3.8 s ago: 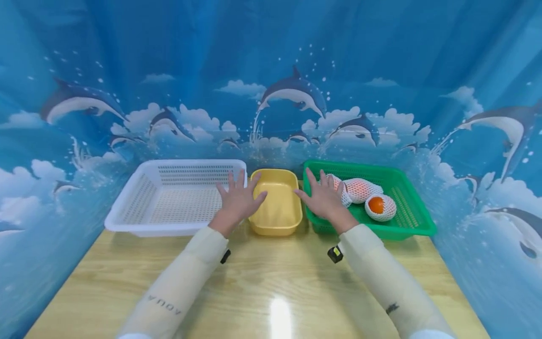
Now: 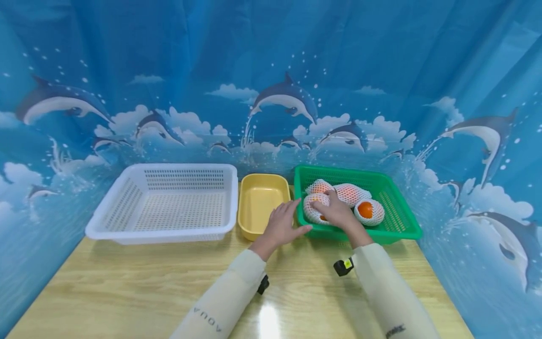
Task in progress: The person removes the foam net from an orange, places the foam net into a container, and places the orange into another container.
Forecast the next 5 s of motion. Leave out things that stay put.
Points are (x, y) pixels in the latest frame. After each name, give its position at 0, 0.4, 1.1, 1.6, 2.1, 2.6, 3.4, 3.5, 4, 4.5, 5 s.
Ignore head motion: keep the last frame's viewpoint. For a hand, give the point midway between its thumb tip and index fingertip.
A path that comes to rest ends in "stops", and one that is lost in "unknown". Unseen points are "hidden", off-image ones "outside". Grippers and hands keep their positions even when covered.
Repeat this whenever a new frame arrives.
orange: (318, 208) (312, 200) (299, 198) (287, 203) (283, 210) (281, 223) (275, 251) (273, 254) (264, 268) (263, 270) (262, 272)
white foam net: (317, 208) (312, 201) (298, 201) (287, 206) (281, 210) (278, 223) (273, 254) (272, 256) (264, 269) (263, 271) (262, 273)
left hand: (305, 211) (299, 200) (288, 193) (273, 198) (268, 202) (264, 218) (265, 247) (266, 251) (261, 268) (262, 270) (258, 267)
right hand: (319, 196) (314, 189) (297, 193) (288, 201) (282, 213) (277, 222) (268, 253) (267, 256) (259, 272) stops

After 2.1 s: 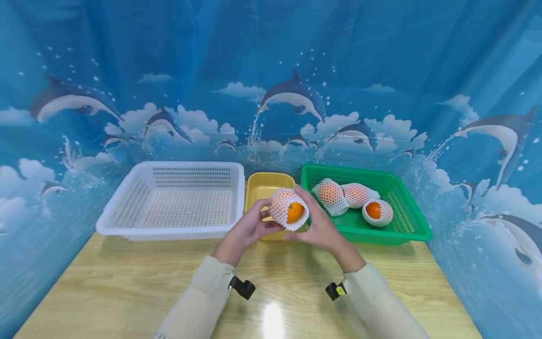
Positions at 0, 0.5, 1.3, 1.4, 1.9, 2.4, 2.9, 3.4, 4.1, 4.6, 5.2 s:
orange: (290, 209) (288, 223) (281, 251) (280, 253) (270, 267) (269, 269) (267, 271) (268, 272) (268, 271) (268, 273) (269, 277)
white foam net: (288, 209) (286, 223) (279, 253) (278, 255) (270, 268) (269, 270) stops
left hand: (275, 201) (271, 217) (272, 246) (272, 251) (268, 267) (268, 269) (264, 266) (262, 263) (267, 263) (266, 263) (263, 269)
right hand: (289, 212) (283, 221) (274, 253) (273, 255) (265, 271) (266, 270) (266, 269) (266, 268) (269, 264) (269, 263) (266, 268)

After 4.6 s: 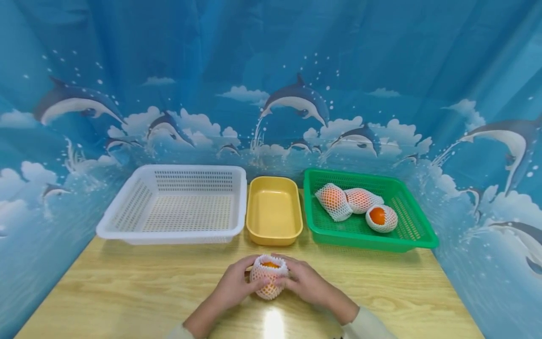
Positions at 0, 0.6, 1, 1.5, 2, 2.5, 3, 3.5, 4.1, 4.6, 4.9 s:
left hand: (267, 268) (264, 275) (266, 270) (267, 276) (267, 278) (265, 278) (263, 276) (266, 272) (269, 277) (267, 277) (264, 279)
right hand: (271, 269) (267, 274) (266, 276) (268, 275) (270, 273) (270, 275) (268, 278) (268, 279) (271, 273) (267, 276) (266, 280)

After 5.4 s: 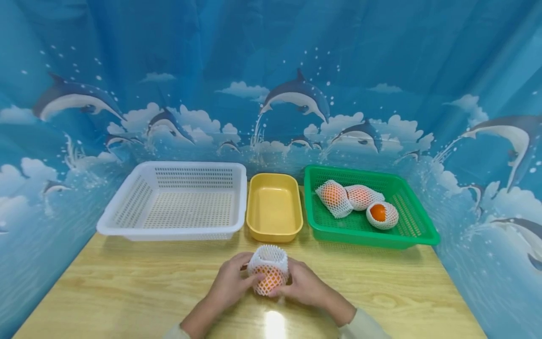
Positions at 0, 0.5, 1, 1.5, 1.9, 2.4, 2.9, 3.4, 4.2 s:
white foam net: (268, 268) (268, 268) (267, 265) (267, 265) (267, 265) (269, 264) (269, 265) (267, 260) (262, 255)
right hand: (266, 277) (269, 277) (269, 273) (265, 275) (265, 277) (268, 277) (271, 273) (270, 267) (277, 257)

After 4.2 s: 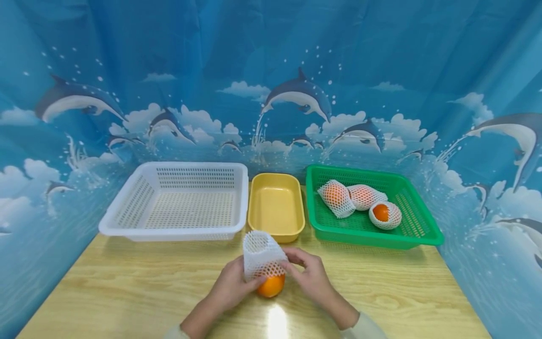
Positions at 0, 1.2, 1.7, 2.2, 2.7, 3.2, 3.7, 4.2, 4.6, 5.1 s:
white foam net: (263, 255) (275, 223) (272, 202) (268, 205) (267, 209) (268, 214) (266, 215) (267, 214) (267, 216) (275, 208)
left hand: (263, 269) (270, 276) (272, 281) stops
right hand: (278, 257) (289, 231) (285, 210) (280, 205) (278, 206) (274, 213) (273, 218) (269, 215) (259, 207) (238, 209)

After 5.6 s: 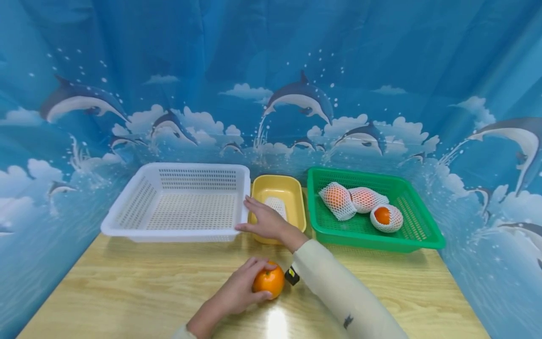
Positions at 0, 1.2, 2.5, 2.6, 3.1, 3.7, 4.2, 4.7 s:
orange: (268, 281) (256, 281) (186, 212) (183, 209) (170, 205) (164, 212) (161, 215) (160, 217)
left hand: (274, 282) (261, 280) (185, 206) (181, 204) (173, 199) (165, 205) (162, 209) (159, 212)

